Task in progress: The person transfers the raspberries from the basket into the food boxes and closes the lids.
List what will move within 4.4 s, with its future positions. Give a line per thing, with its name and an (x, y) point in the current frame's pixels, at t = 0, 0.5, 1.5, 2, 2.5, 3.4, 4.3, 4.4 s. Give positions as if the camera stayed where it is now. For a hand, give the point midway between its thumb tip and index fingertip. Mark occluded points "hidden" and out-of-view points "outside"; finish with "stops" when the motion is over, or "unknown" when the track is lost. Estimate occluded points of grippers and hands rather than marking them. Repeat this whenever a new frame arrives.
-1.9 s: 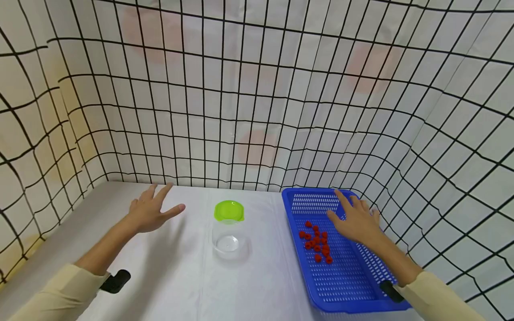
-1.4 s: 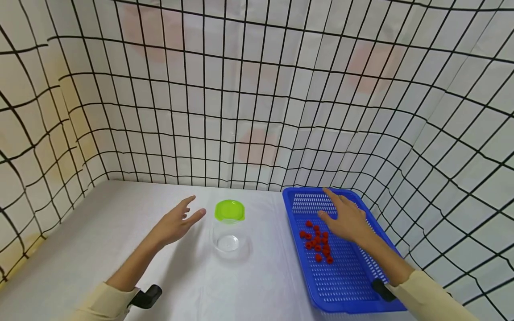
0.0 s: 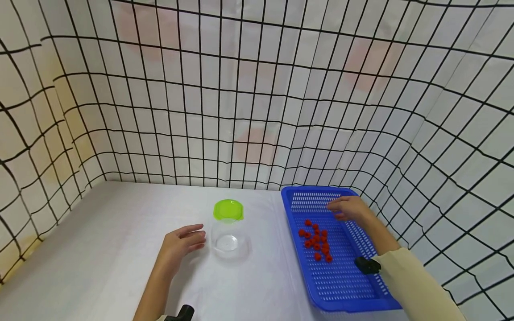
red raspberry: (324, 233) (324, 233) (324, 233) (324, 233) (324, 233) (323, 233) (322, 223) (320, 218)
right hand: (332, 205) (333, 214) (333, 227) (332, 228) (328, 229) (327, 233) (325, 221) (323, 216)

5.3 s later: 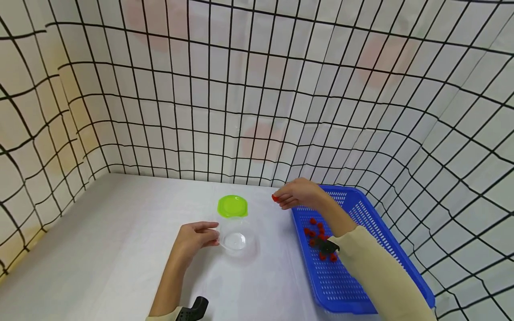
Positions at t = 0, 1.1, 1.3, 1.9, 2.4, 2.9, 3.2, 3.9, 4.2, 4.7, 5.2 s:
red raspberry: (275, 198) (237, 221) (238, 222) (228, 240) stops
right hand: (277, 197) (240, 218) (241, 219) (241, 219) (242, 218) (266, 198) (291, 197) (324, 215) (332, 225) (332, 233) (330, 238)

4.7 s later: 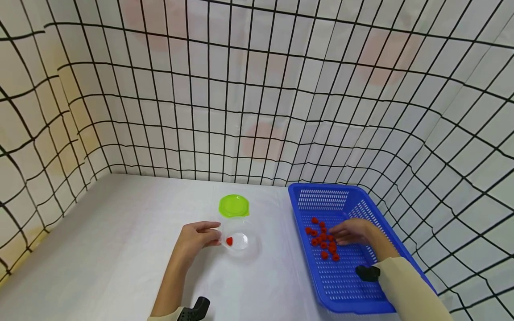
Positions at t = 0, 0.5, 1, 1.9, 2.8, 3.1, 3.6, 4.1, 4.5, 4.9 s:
red raspberry: (331, 237) (331, 237) (331, 238) (331, 238) (314, 200) (292, 193) (261, 201) (245, 214) (241, 218) (240, 220)
right hand: (334, 232) (332, 237) (333, 235) (333, 234) (315, 197) (293, 191) (262, 199) (247, 211) (243, 214) (243, 215)

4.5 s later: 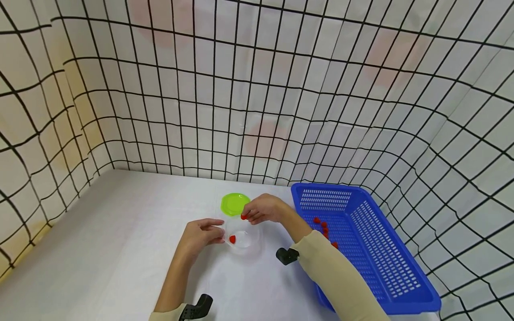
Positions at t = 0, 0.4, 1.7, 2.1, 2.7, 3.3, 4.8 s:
red raspberry: (244, 217) (243, 218) (240, 232) stops
right hand: (246, 213) (245, 214) (283, 194) (307, 198) (336, 219) (342, 236) (339, 243)

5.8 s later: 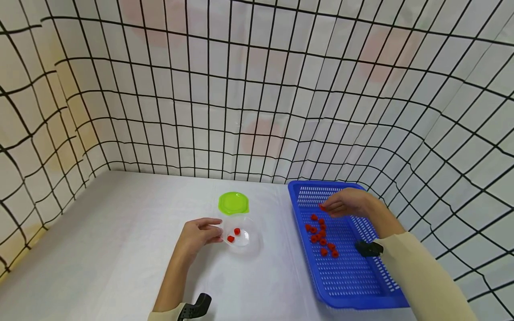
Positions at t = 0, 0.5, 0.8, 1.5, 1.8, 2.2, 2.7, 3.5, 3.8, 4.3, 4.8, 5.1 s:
red raspberry: (323, 207) (300, 199) (284, 202) (258, 213) (252, 218) (249, 219) (249, 219) (242, 230) stops
right hand: (324, 205) (303, 198) (288, 200) (260, 212) (255, 216) (252, 218) (252, 218) (254, 215) (260, 207) (289, 192) (317, 201) (327, 217)

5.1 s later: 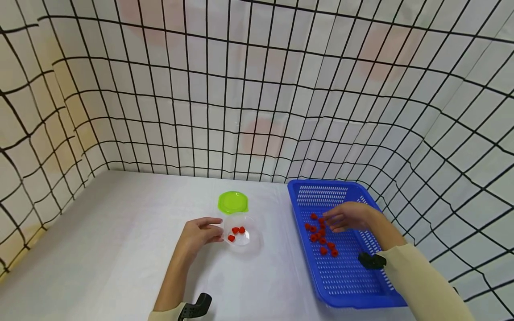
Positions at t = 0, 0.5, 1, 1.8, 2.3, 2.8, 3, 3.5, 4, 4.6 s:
red raspberry: (331, 245) (331, 245) (331, 245) (331, 245) (331, 241) (324, 222) (317, 214) (301, 202) (287, 199) (266, 206)
right hand: (327, 216) (336, 234) (335, 241) (334, 243) (334, 239) (327, 218) (319, 210) (303, 200) (288, 197) (267, 204)

